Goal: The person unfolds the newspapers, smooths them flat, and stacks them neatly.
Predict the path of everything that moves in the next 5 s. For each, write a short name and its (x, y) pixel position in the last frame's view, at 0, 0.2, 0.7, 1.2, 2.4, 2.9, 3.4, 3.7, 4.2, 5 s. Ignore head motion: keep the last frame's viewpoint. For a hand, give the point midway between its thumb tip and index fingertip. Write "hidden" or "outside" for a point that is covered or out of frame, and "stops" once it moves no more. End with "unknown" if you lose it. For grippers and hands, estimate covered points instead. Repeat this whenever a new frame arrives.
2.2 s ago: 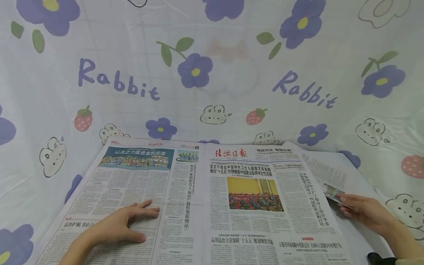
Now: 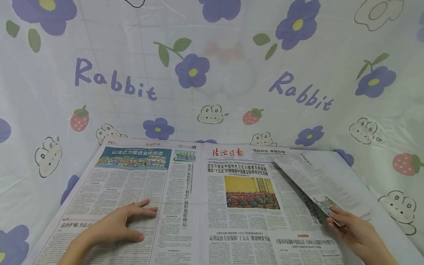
folded Chinese newspaper: (321, 184) (310, 190) (270, 198) (249, 200) (241, 200) (238, 199) (230, 197) (224, 195) (223, 197) (221, 200)
right hand: (321, 203) (304, 208) (260, 217) (230, 219) (224, 221) (229, 220) (252, 210) (260, 207) (258, 211) (257, 211)

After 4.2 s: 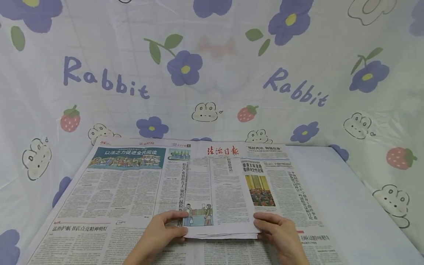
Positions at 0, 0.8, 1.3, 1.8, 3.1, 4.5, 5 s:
folded Chinese newspaper: (218, 196) (216, 199) (210, 204) (205, 205) (208, 206) (220, 206) (221, 205)
left hand: (195, 215) (187, 203) (214, 209) (228, 218) (224, 219) (219, 213) (218, 212)
right hand: (253, 209) (252, 209) (239, 215) (225, 221) (229, 224) (241, 218) (243, 216)

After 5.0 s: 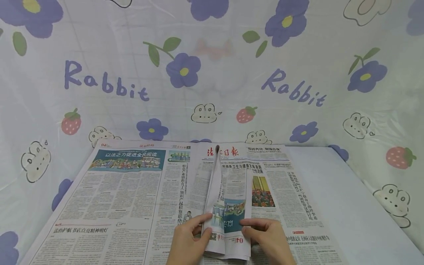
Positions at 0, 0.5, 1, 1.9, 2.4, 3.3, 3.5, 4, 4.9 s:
folded Chinese newspaper: (221, 206) (222, 206) (222, 205) (215, 201) (202, 203) stops
left hand: (217, 213) (216, 212) (212, 210) (187, 206) (157, 208) (151, 206) (151, 207) (151, 207) (144, 203)
right hand: (243, 217) (245, 215) (248, 212) (251, 211) (257, 208) (265, 208) stops

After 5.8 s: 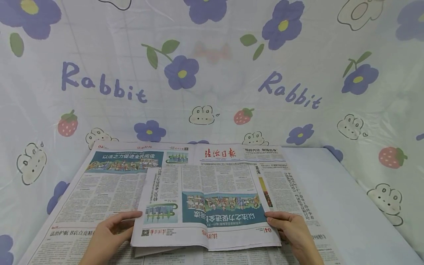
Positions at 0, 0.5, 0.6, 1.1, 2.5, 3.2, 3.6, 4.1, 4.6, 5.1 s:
folded Chinese newspaper: (205, 205) (205, 205) (205, 205) (203, 205) (202, 209) (201, 210) (200, 212) (200, 215) (199, 202) (199, 195)
left hand: (152, 210) (156, 214) (154, 214) (147, 215) (153, 210) (152, 209) (149, 207) (138, 195) (134, 179) (154, 181)
right hand: (263, 208) (264, 208) (264, 208) (263, 208) (270, 197) (266, 200) (268, 206) (281, 201) (276, 170) (273, 154)

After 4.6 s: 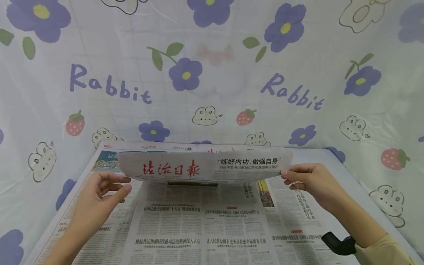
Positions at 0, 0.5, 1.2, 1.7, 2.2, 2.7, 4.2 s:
folded Chinese newspaper: (202, 200) (202, 194) (200, 191) (204, 193) (207, 199) (209, 202) (208, 203)
left hand: (139, 177) (158, 180) (163, 174) (162, 180) (162, 189) (163, 193) (245, 207)
right hand: (278, 170) (274, 155) (258, 172) (251, 181) (258, 191) (261, 195) (270, 204)

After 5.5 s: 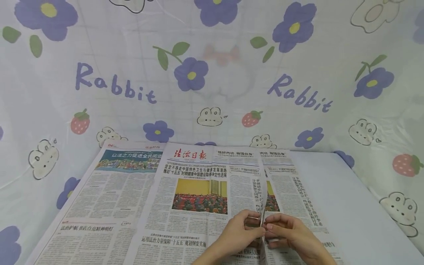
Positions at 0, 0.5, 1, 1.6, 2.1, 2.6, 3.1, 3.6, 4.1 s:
folded Chinese newspaper: (207, 206) (206, 206) (208, 206) (209, 206) (212, 206) (220, 206) (227, 205) (229, 205) (224, 204)
left hand: (262, 214) (262, 214) (260, 214) (259, 218) (259, 218) (248, 206) (230, 195) (206, 198) (176, 201)
right hand: (264, 214) (266, 214) (268, 211) (268, 219) (270, 220) (278, 217) (282, 217) stops

